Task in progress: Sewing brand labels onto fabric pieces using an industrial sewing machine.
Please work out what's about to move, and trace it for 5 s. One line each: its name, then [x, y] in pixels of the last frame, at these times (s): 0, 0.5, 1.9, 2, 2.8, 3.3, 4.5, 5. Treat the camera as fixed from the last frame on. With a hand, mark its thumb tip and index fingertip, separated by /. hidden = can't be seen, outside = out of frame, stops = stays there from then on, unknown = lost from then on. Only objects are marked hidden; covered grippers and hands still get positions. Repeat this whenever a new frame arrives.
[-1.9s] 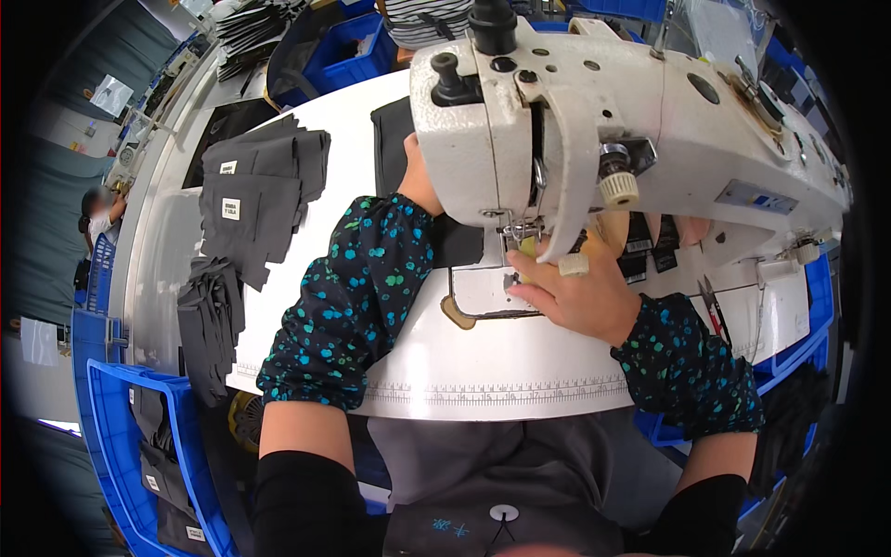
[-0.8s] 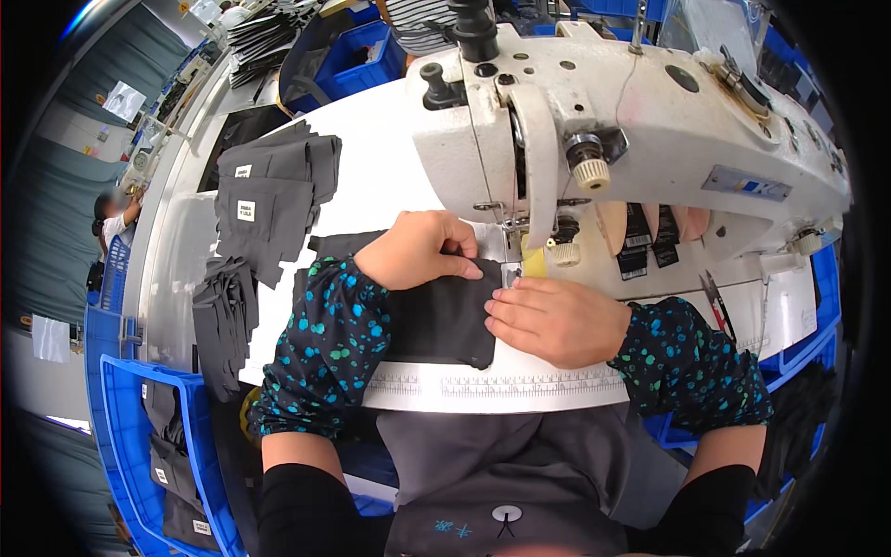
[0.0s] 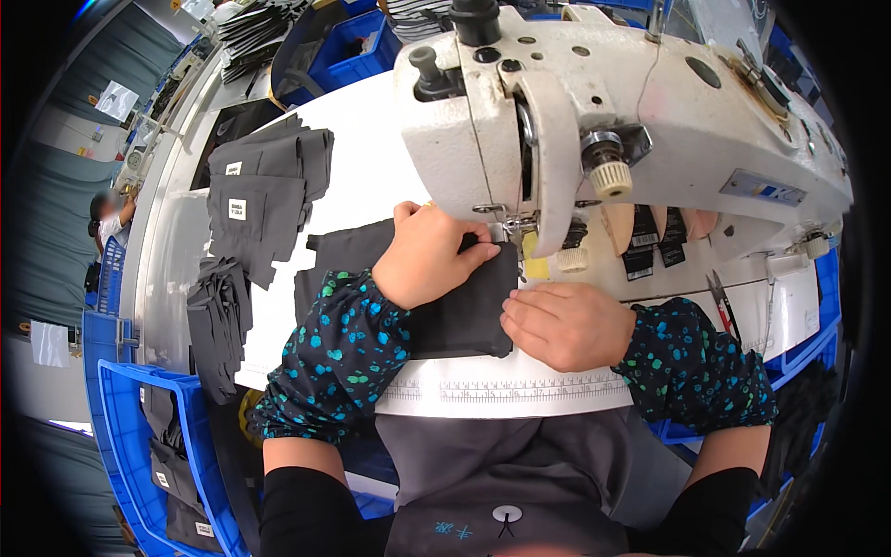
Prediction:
dark gray sewn fabric pouch: [425, 304] [418, 296] [408, 271] [410, 271] [392, 234] [391, 233] [391, 218] [388, 214]
left hand: [488, 253]/[479, 249] [493, 240]/[485, 237] [485, 336]/[495, 324] [486, 335]/[495, 323] [487, 284]/[499, 269] [477, 299]/[503, 272] [481, 261]/[499, 246] [479, 252]/[496, 238]
right hand: [526, 336]/[513, 320] [532, 331]/[520, 314] [534, 338]/[533, 329] [533, 336]/[533, 328] [535, 273]/[524, 260] [545, 291]/[523, 271] [536, 265]/[542, 251] [528, 262]/[555, 254]

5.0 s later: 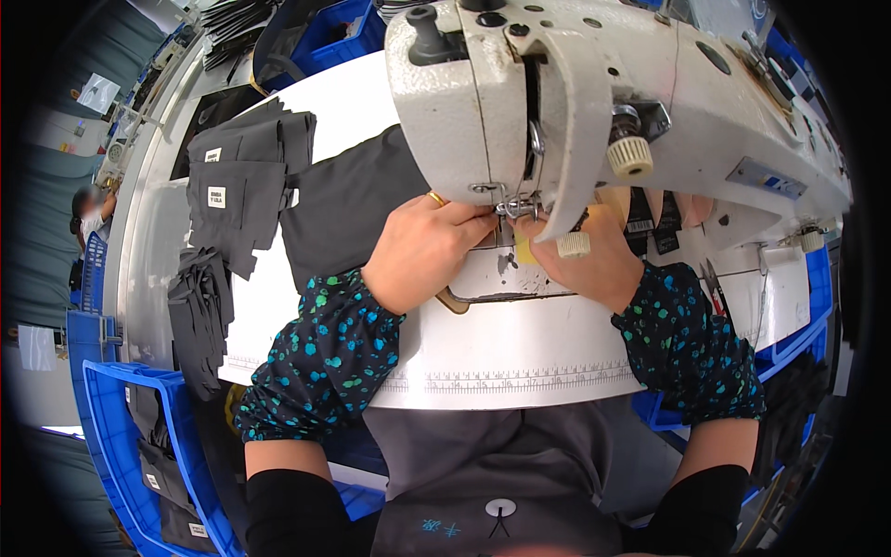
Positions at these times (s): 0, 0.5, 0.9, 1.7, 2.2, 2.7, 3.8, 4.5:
dark gray sewn fabric pouch: [373, 198] [372, 189] [355, 263] [442, 392] [442, 415] [437, 434] [439, 426] [389, 323]
left hand: [469, 237]/[486, 222] [433, 231]/[424, 222] [368, 283]/[357, 284] [383, 368]/[384, 333] [419, 386]/[411, 377] [405, 396]/[402, 391] [420, 369]/[423, 369] [440, 270]/[438, 256]
right hand: [518, 247]/[546, 239] [529, 242]/[535, 230] [468, 339]/[474, 270] [531, 406]/[503, 378] [509, 406]/[518, 356] [484, 414]/[493, 403] [488, 414]/[492, 400] [470, 371]/[453, 350]

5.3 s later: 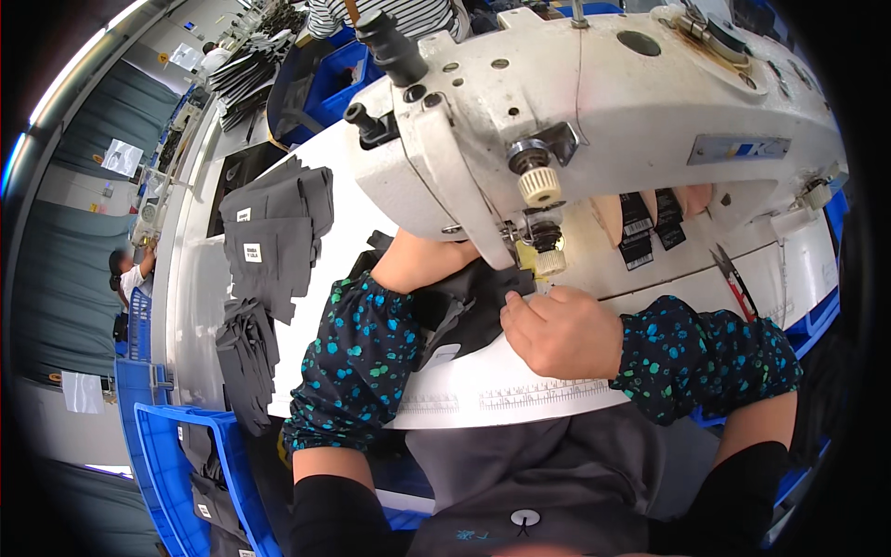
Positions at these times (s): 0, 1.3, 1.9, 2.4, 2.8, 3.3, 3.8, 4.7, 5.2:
dark gray sewn fabric pouch: [452, 299] [415, 281] [393, 247] [394, 248] [402, 296] [433, 370] [451, 409] [444, 468] [449, 457]
left hand: [486, 243]/[492, 217] [489, 306]/[508, 278] [479, 247]/[472, 247] [481, 240]/[475, 241] [467, 325]/[486, 305] [436, 389]/[430, 375] [396, 374]/[386, 371] [405, 450]/[399, 437] [414, 422]/[414, 423]
right hand: [528, 330]/[518, 307] [532, 335]/[520, 301] [521, 304]/[523, 281] [522, 302]/[524, 279] [519, 307]/[528, 293] [486, 387]/[481, 382] [534, 424]/[523, 420] [472, 447]/[474, 433] [485, 438]/[469, 408]

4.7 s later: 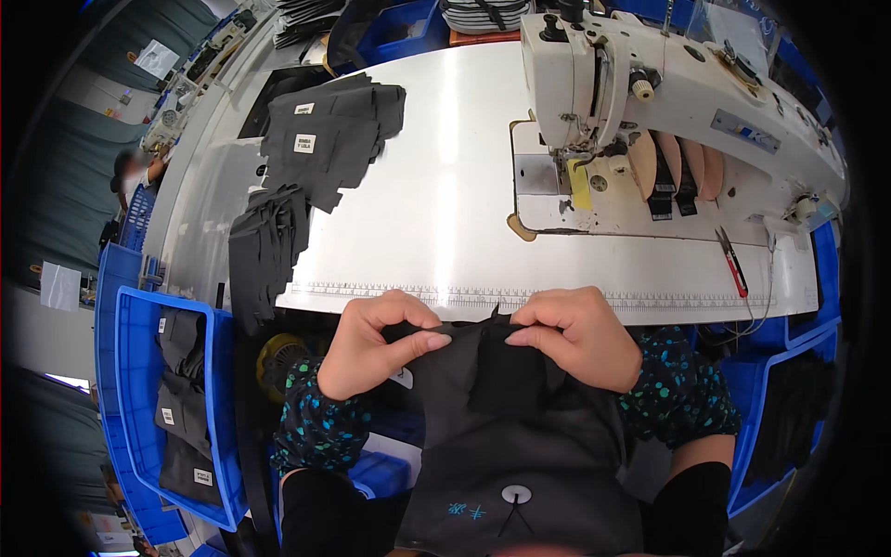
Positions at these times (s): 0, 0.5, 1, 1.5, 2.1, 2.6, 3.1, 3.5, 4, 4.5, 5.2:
dark gray sewn fabric pouch: [480, 365] [485, 354] [460, 347] [495, 237] [507, 225] [507, 220] [471, 198] [465, 183] [459, 165] [461, 160] [458, 157]
left hand: [441, 343]/[437, 329] [456, 314]/[451, 318] [444, 293]/[441, 292] [536, 200]/[523, 191] [539, 183]/[548, 163] [539, 173]/[546, 154] [536, 231]/[545, 204] [530, 206]/[546, 186] [524, 178]/[523, 176] [522, 181]/[525, 178] [523, 175]/[525, 168]
right hand: [514, 341]/[516, 329] [526, 334]/[518, 299] [524, 347]/[506, 334] [552, 268]/[554, 256] [568, 263]/[569, 249] [566, 246]/[564, 231] [566, 259]/[561, 239] [566, 250]/[562, 227] [568, 238]/[562, 214] [569, 233]/[564, 216] [574, 229]/[565, 207]

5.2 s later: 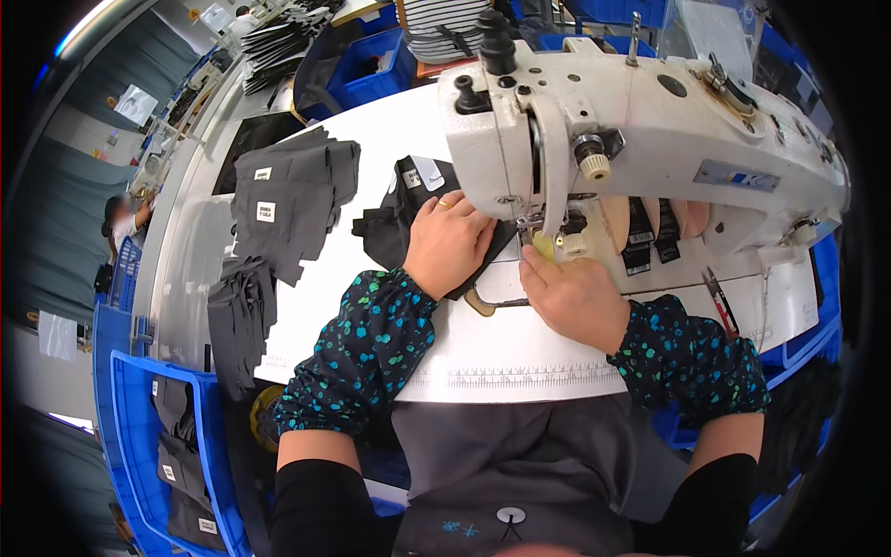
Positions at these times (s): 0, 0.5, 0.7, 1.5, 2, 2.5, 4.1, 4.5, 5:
dark gray sewn fabric pouch: [415, 216] [441, 348] [442, 341] [534, 357] [799, 417] [792, 403] hidden hidden hidden
dark gray fabric panel with white brand label: [281, 223] [281, 223] [281, 223] [281, 223] [281, 223] [281, 223] [431, 289] [437, 285] [437, 302]
plain dark gray fabric panel: hidden hidden hidden hidden hidden hidden [239, 314] [251, 311] [303, 299]
left hand: [486, 229]/[488, 219] [357, 344]/[352, 322] [410, 358]/[409, 345] [420, 326]/[415, 302] [389, 319]/[386, 305] [363, 288]/[355, 280] [250, 310]/[239, 310] [225, 313]/[226, 313] [348, 279]/[349, 275]
right hand: [542, 286]/[531, 262] [521, 353]/[519, 339] [480, 373]/[487, 351] [515, 394]/[508, 352] [805, 438]/[827, 398] [786, 400]/[796, 391] [483, 363]/[493, 332] [488, 351]/[491, 313] [485, 357]/[482, 313]

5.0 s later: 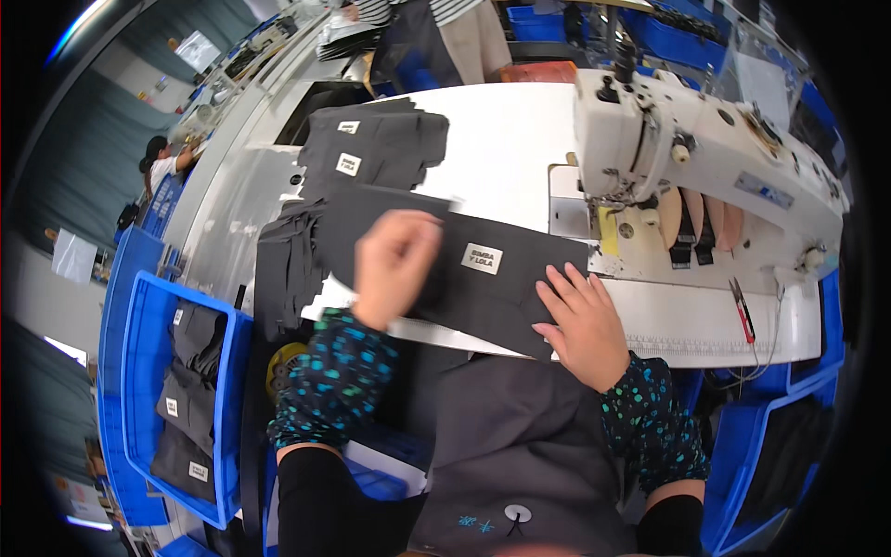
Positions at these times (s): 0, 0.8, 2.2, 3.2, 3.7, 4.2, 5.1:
plain dark gray fabric panel: [379, 244] [503, 289] [515, 293] [524, 291] [523, 290] [527, 294] [515, 296]
left hand: [429, 232]/[428, 230] [531, 252]/[499, 224] [563, 256]/[555, 251] [574, 247]/[575, 238] [566, 244]/[559, 248] [570, 268]/[567, 258] [568, 259]/[565, 251]
right hand: [537, 328]/[542, 287] [540, 336]/[541, 318] [576, 270]/[581, 272] [584, 265]/[580, 260] [584, 267]/[581, 260] [590, 264]/[588, 255] [580, 278]/[582, 277]

